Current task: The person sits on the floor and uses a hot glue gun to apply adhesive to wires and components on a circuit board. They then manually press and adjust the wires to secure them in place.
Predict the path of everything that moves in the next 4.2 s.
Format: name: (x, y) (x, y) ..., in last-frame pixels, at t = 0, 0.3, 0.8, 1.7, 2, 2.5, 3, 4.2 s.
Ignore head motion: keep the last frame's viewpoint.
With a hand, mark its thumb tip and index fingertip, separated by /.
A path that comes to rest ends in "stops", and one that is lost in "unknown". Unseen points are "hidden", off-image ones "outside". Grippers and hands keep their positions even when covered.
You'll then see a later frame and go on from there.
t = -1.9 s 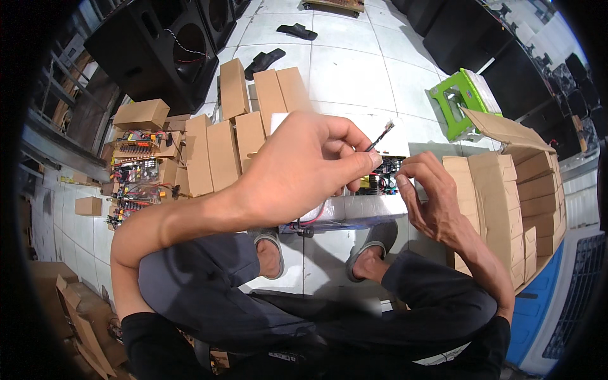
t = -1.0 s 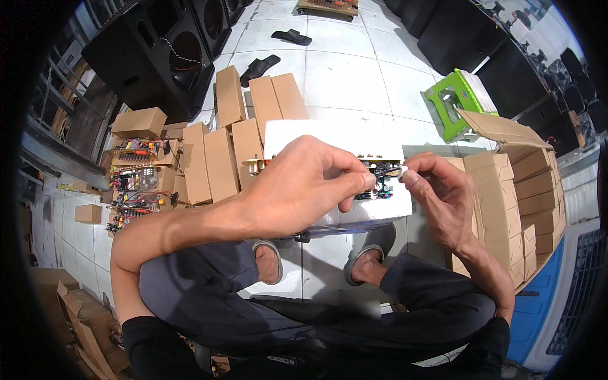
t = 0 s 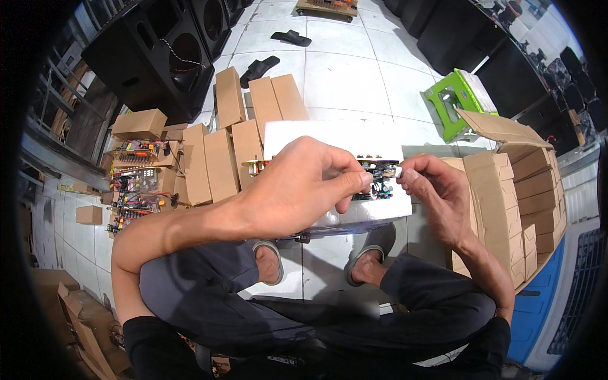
short cable with white connector: (385, 174) (384, 175) (388, 174) (387, 177) (385, 178) (375, 178) (376, 162) (375, 159)
right hand: (404, 175)/(397, 175) (402, 176)/(394, 174) (404, 175)/(399, 174) (401, 181)/(398, 177) (402, 178)/(398, 176) (387, 183)/(384, 179) (378, 193)/(378, 189) (375, 198)/(376, 195)

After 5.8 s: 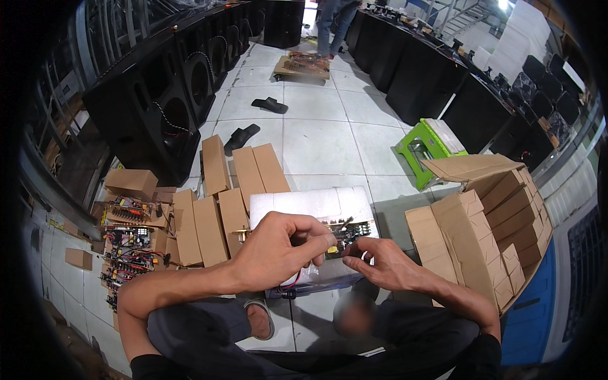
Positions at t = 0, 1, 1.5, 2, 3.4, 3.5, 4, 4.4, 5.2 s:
short cable with white connector: (342, 227) (342, 227) (343, 227) (342, 227) (347, 241) (346, 236) (341, 219) (338, 216) (349, 235)
left hand: (329, 242)/(329, 248) (328, 242)/(329, 247) (328, 242)/(329, 249) (328, 242)/(329, 248) (321, 249)/(332, 241) (319, 245)/(329, 236) (323, 245)/(329, 237) (324, 248)/(327, 237) (326, 258)/(324, 255)
right hand: (346, 262)/(349, 257) (345, 265)/(349, 259) (346, 265)/(349, 259) (346, 266)/(349, 260) (347, 269)/(348, 264) (346, 267)/(348, 262) (347, 266)/(347, 263) (347, 267)/(347, 262) (372, 230)/(363, 228)

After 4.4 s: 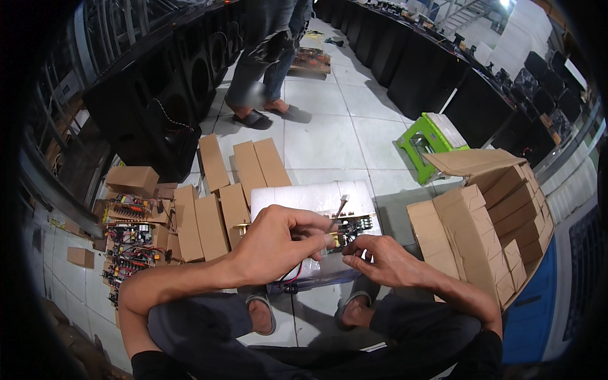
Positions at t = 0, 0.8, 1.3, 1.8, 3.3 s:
short cable with white connector: (339, 210) (351, 229) (351, 241) stops
left hand: (325, 242)/(329, 231) (327, 252)/(325, 249) (328, 258)/(328, 253) (336, 254)/(334, 258) (336, 256)/(333, 258)
right hand: (348, 261)/(349, 257) (373, 224)/(364, 222) (365, 232)/(361, 234) (370, 229)/(361, 234) (360, 242)/(359, 221)

